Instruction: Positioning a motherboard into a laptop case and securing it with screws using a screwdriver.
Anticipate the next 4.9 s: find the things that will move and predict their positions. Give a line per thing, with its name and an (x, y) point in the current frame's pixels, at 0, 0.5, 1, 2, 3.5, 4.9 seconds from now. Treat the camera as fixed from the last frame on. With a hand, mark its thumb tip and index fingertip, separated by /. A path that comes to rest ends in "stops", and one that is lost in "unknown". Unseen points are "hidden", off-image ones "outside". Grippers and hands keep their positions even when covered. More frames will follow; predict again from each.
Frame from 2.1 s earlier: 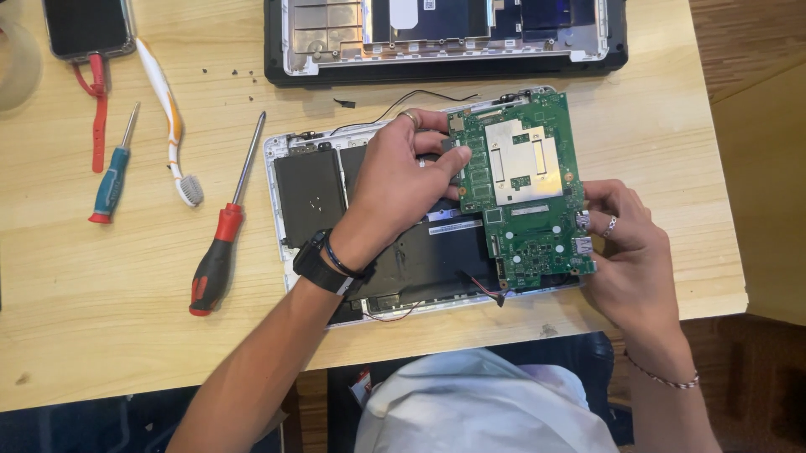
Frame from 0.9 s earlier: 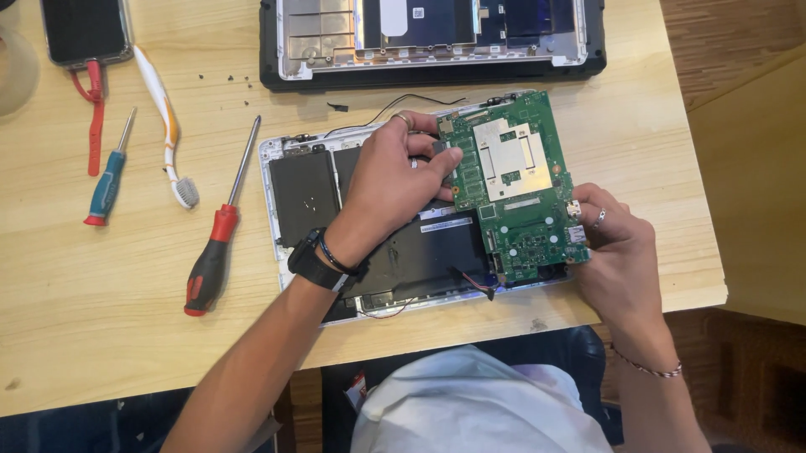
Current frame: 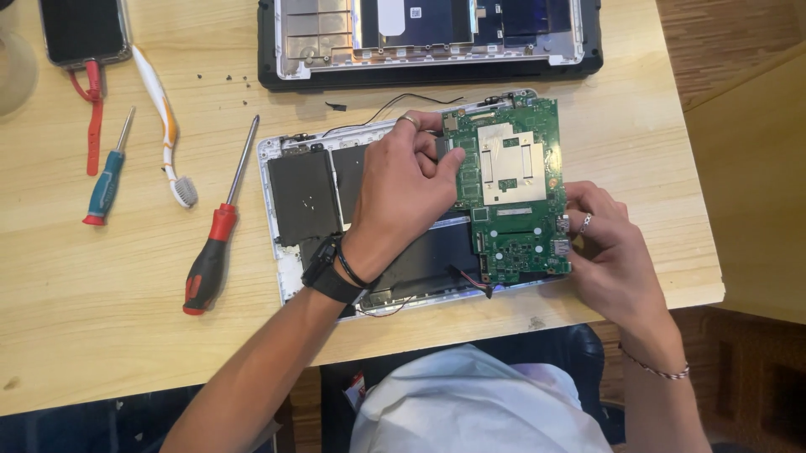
left hand: (460, 152)/(444, 129) (457, 151)/(442, 132) (461, 154)/(449, 137) (461, 157)/(445, 135) (504, 195)/(489, 130) (504, 246)/(509, 139)
right hand: (536, 238)/(527, 231) (534, 228)/(524, 221) (549, 232)/(527, 221) (559, 243)/(554, 241) (524, 224)/(521, 207) (512, 228)/(509, 209)

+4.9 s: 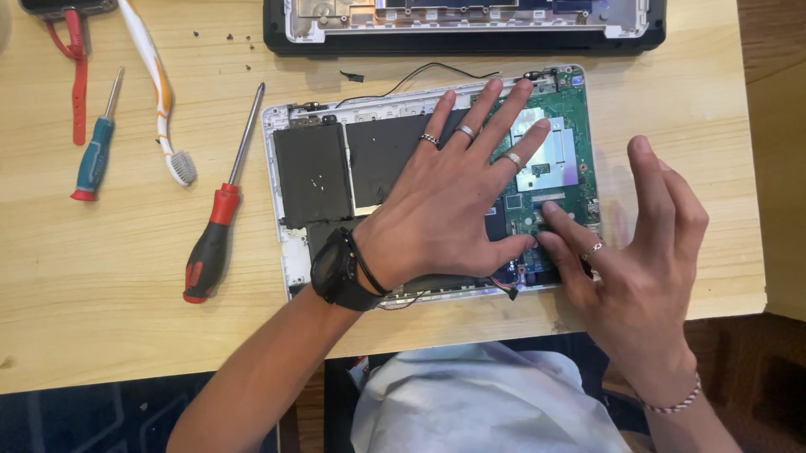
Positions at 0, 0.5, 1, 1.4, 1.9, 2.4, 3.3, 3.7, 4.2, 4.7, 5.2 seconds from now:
left hand: (531, 243)/(549, 123) (525, 247)/(548, 126) (529, 258)/(549, 136) (529, 256)/(551, 136) stops
right hand: (544, 225)/(542, 204) (537, 256)/(546, 195) (538, 255)/(542, 210) (536, 254)/(540, 216) (529, 260)/(542, 218) (524, 264)/(540, 223) (522, 266)/(538, 226) (522, 266)/(536, 227) (525, 264)/(540, 226) (529, 264)/(547, 221) (530, 265)/(546, 221)

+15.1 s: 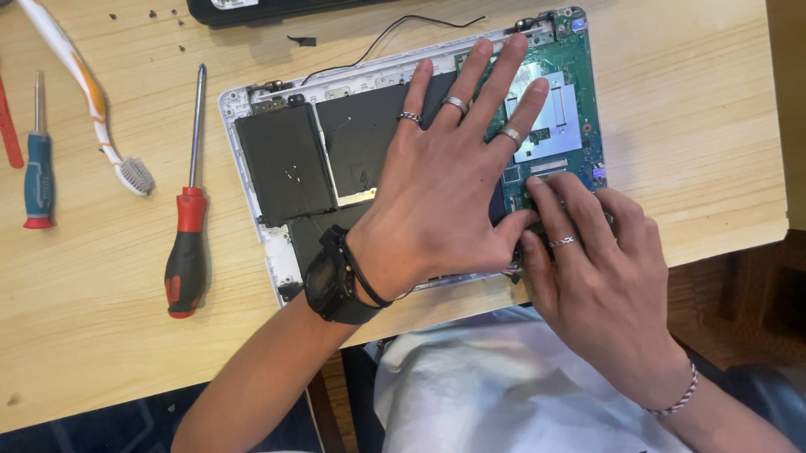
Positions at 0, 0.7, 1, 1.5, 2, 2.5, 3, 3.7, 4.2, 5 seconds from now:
large red and black screwdriver: (190, 206) (190, 206) (190, 206) (185, 137) (204, 198) (379, 269) (629, 133) outside (680, 7) (645, 77)
tiny dark screw: (181, 49) (181, 49) (181, 49) (181, 49) (173, 53) (357, 17) outside (469, 78) hidden hidden
left hand: (530, 215)/(547, 78) (503, 179)/(520, 23) (180, 161)/(117, 85) (175, 140)/(177, 154) (182, 131)/(178, 139) (383, 172)/(378, 199) (512, 15)/(459, 69) (488, 103)/(479, 73) (478, 101)/(470, 94) (481, 111)/(452, 113)
right hand: (530, 228)/(534, 184) (554, 237)/(598, 185) (586, 227)/(619, 176) (588, 231)/(597, 190) (574, 224)/(573, 200) (439, 322)/(412, 380) (613, 243)/(658, 184) outside outside (734, 62)/(680, 31)

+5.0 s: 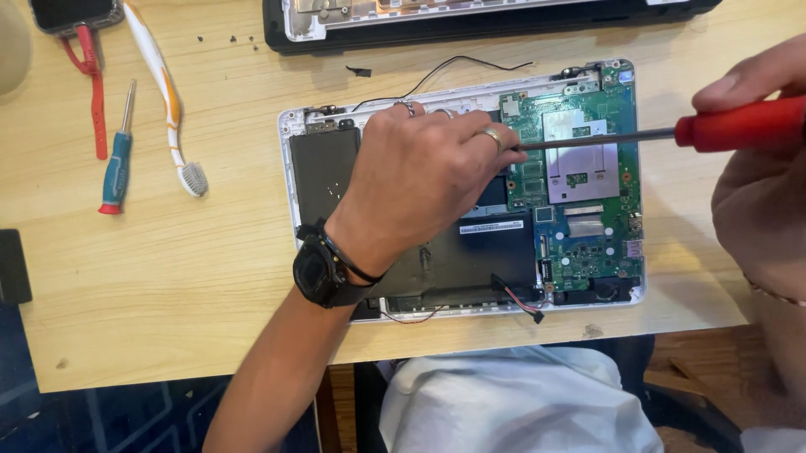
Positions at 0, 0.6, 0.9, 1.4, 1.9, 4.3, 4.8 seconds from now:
large red and black screwdriver: (695, 132) (726, 100) (713, 110) (678, 136) (671, 144) (580, 176) (568, 158)
tiny dark screw: hidden hidden (540, 157) (514, 185) hidden hidden hidden
left hand: (524, 151)/(496, 149) (533, 165)/(516, 146) (528, 167)/(446, 182) (527, 163)/(442, 179) (534, 175)/(493, 159) (560, 184)/(563, 173) (531, 173)/(543, 179)
right hand: (792, 127)/(736, 91) outside/(755, 61) outside/(738, 66) (754, 122)/(694, 92) (722, 119)/(688, 94) unknown

